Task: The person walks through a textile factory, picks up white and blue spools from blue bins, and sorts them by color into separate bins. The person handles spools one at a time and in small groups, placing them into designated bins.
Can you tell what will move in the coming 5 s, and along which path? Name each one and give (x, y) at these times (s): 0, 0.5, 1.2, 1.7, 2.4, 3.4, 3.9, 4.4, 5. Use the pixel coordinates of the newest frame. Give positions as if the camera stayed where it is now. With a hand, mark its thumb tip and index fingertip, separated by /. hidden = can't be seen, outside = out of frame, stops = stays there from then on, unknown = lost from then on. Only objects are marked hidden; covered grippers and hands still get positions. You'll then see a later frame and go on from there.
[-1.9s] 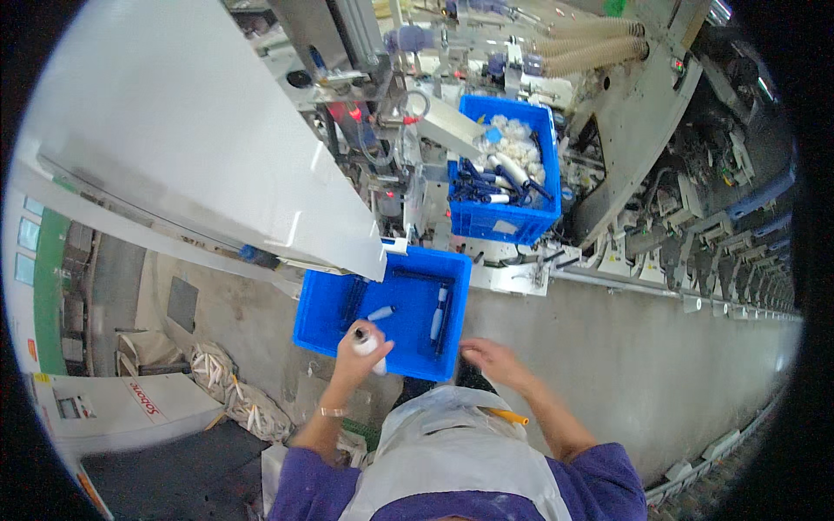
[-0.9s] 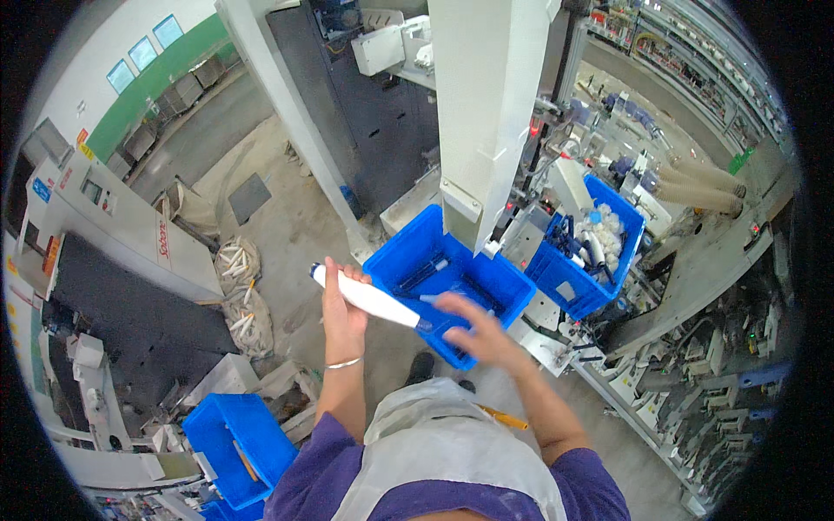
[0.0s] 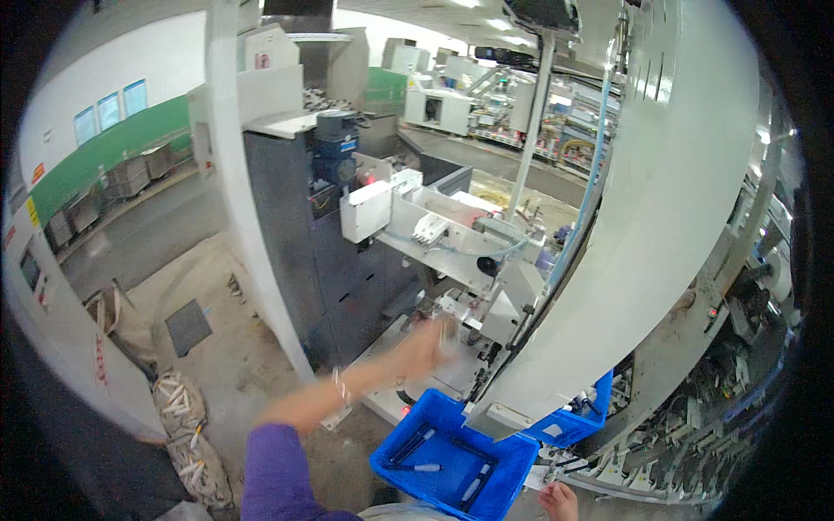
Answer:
full white yarn spool with blue core: (447, 336) (398, 143) hidden hidden hidden hidden hidden hidden hidden
full white yarn spool with blue core: (576, 387) (576, 387) (576, 387) (576, 387) (574, 387) (590, 404) (578, 414) (591, 409) (577, 193)
left hand: (454, 355)/(452, 317) (433, 192)/(431, 182) (392, 476)/(391, 473) (452, 501)/(452, 499) (563, 441)/(562, 438) (581, 396)/(580, 400) (553, 414)/(555, 408) (571, 415)/(564, 413) (555, 454)/(547, 451)
right hand: (555, 486)/(551, 484) outside (565, 508)/(558, 511) (587, 430)/(587, 427) (571, 402)/(573, 400) (591, 420)/(576, 420) (631, 374)/(626, 376) (606, 414)/(585, 411) (607, 209)/(592, 208)

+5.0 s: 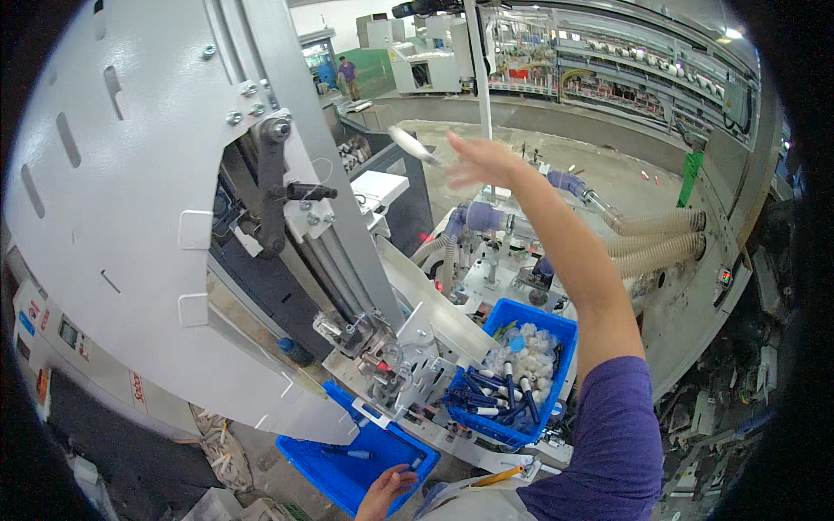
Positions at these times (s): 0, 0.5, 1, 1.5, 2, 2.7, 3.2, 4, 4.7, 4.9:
left hand: (397, 477)/(406, 469) (417, 479)/(427, 480) (430, 465)/(434, 464) (421, 488)/(427, 487) (415, 493)/(421, 492) (429, 484)/(435, 484) (428, 482)/(433, 483) (428, 489)/(432, 490) (432, 488)/(437, 489) (435, 488)/(439, 488)
right hand: (461, 154)/(456, 156) (514, 345)/(512, 344) (526, 385)/(520, 381) (513, 384)/(510, 383) (507, 384)/(505, 375) (500, 398)/(498, 388) (520, 384)/(510, 377) (527, 409)/(519, 406) (525, 390)/(523, 380) (552, 350)/(557, 346)

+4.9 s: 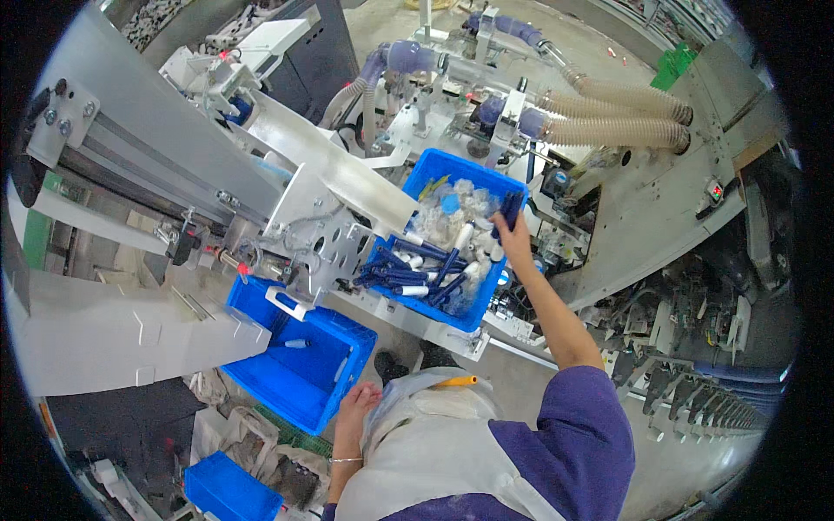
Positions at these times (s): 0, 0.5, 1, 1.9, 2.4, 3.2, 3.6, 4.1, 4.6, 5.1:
bunch of blue tubes with white bands: hidden hidden hidden (437, 247) (443, 249) (479, 291) (430, 332) (420, 313) (440, 305) (451, 314)
bunch of dark blue tubes: hidden hidden hidden (391, 277) (391, 277) (398, 276) (406, 277) (405, 280) (414, 280) (405, 282)
left hand: (367, 390)/(373, 387) (386, 368)/(391, 362) (406, 370)/(409, 365) (407, 365)/(409, 360) (446, 299)/(446, 292) (400, 267)/(395, 267) (404, 272)/(389, 270) (414, 287)/(392, 282) (431, 280)/(411, 272) (411, 282)/(390, 278)
right hand: (493, 219)/(499, 213) (455, 262)/(449, 252) (450, 261)/(444, 259) (441, 257)/(444, 248) (441, 254)/(446, 240) (472, 264)/(464, 274) (436, 300)/(424, 310) (430, 287)/(416, 292) (432, 290)/(431, 299) (440, 301)/(439, 309)

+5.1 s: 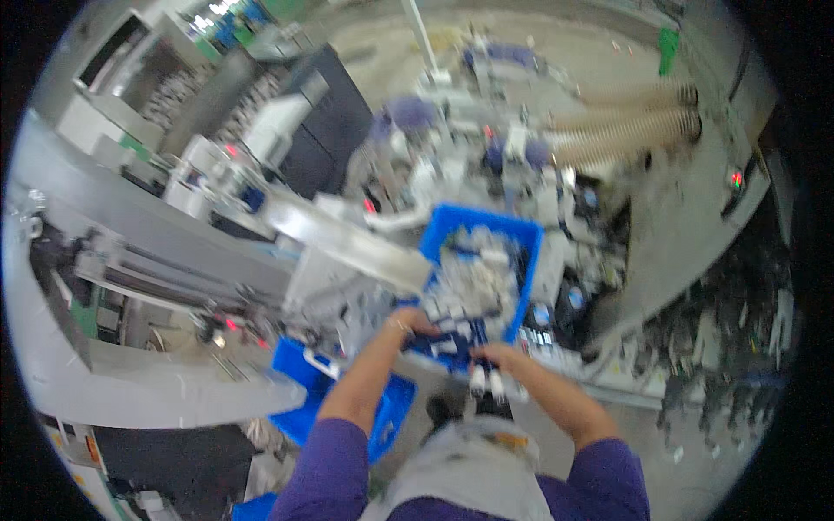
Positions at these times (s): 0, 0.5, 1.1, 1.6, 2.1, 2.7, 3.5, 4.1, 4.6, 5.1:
bunch of blue tubes with white bands: (482, 361) (473, 315) (457, 333) (462, 331) (458, 330) (458, 330) hidden hidden hidden hidden
bunch of dark blue tubes: (435, 335) (424, 327) (427, 318) (428, 318) (425, 318) (400, 333) hidden hidden hidden hidden
empty dark blue tube: hidden hidden hidden hidden (458, 358) (439, 378) (363, 380) stops
blue spool with tapered white yarn: (337, 395) (337, 395) (337, 395) (337, 395) (337, 395) (337, 395) (337, 395) (337, 395) (344, 404) (348, 419)
left hand: (438, 334)/(420, 332) (429, 327)/(409, 322) (425, 321)/(411, 317) (431, 323)/(415, 310) (421, 319)/(411, 309) (389, 359)/(388, 347) (344, 494)/(341, 490) (320, 499)/(320, 495) stops
right hand: (469, 350)/(468, 357) (461, 314)/(462, 307) (428, 358)/(427, 330) (444, 369)/(443, 341) (462, 366)/(456, 355) (471, 357)/(471, 348) (380, 391)/(382, 390) (402, 418)/(398, 415) (367, 409)/(363, 399) (359, 379)/(359, 375)

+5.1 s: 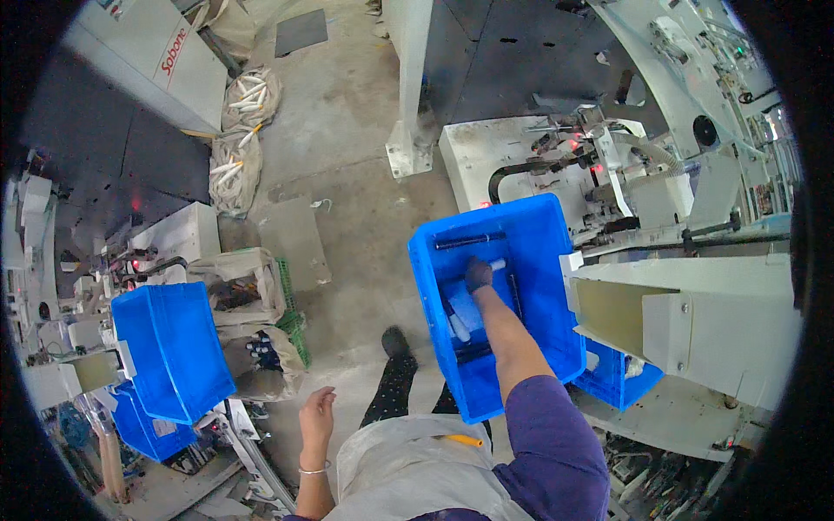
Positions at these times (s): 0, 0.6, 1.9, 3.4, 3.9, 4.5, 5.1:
dark blue tube with white band near end: (480, 271) (499, 379) hidden hidden hidden hidden hidden
orange tube with white yarn remnant: hidden hidden hidden (159, 349) (133, 338) hidden hidden
orange tube with white yarn remnant: hidden hidden hidden (132, 321) (121, 260) (185, 277) (131, 430)
left hand: (332, 396)/(333, 391) (426, 405)/(434, 396) (201, 398)/(211, 396) (160, 351)/(154, 345) (127, 340)/(132, 325) (201, 305)/(217, 300) (121, 429)/(126, 424)
right hand: (469, 274)/(469, 267) (497, 342)/(479, 341) (272, 331)/(281, 326) (140, 334)/(141, 332) (127, 285)/(132, 282) (188, 288)/(195, 292) (155, 355)/(162, 352)

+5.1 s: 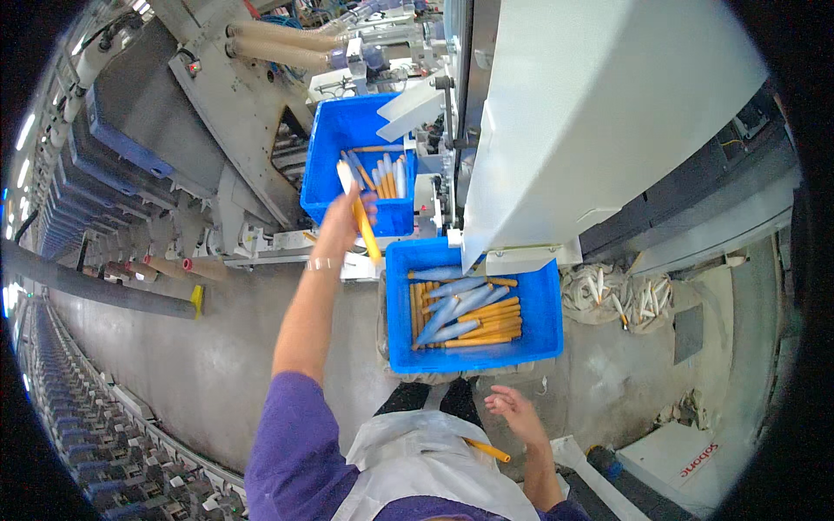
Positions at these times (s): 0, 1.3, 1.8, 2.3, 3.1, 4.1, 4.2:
bunch of white yarn spools with orange cores: (451, 303) (468, 287) (450, 298) (428, 349) (432, 415) (446, 443) (438, 435)
white yarn spool with orange core: (453, 331) hidden (487, 332) (521, 325) (476, 401) (513, 420) (501, 409)
left hand: (358, 191)/(367, 196) (476, 299)/(475, 284) (465, 297)/(458, 286) (410, 300)/(425, 302) (387, 368)/(416, 343) (387, 405)/(420, 376) (374, 397)/(409, 367)
right hand: (497, 399)/(493, 387) (453, 312)/(460, 322) (493, 309)/(507, 321) (514, 326)/(500, 312) (591, 434)/(592, 423) (489, 391)/(479, 364) (505, 388)/(492, 367)

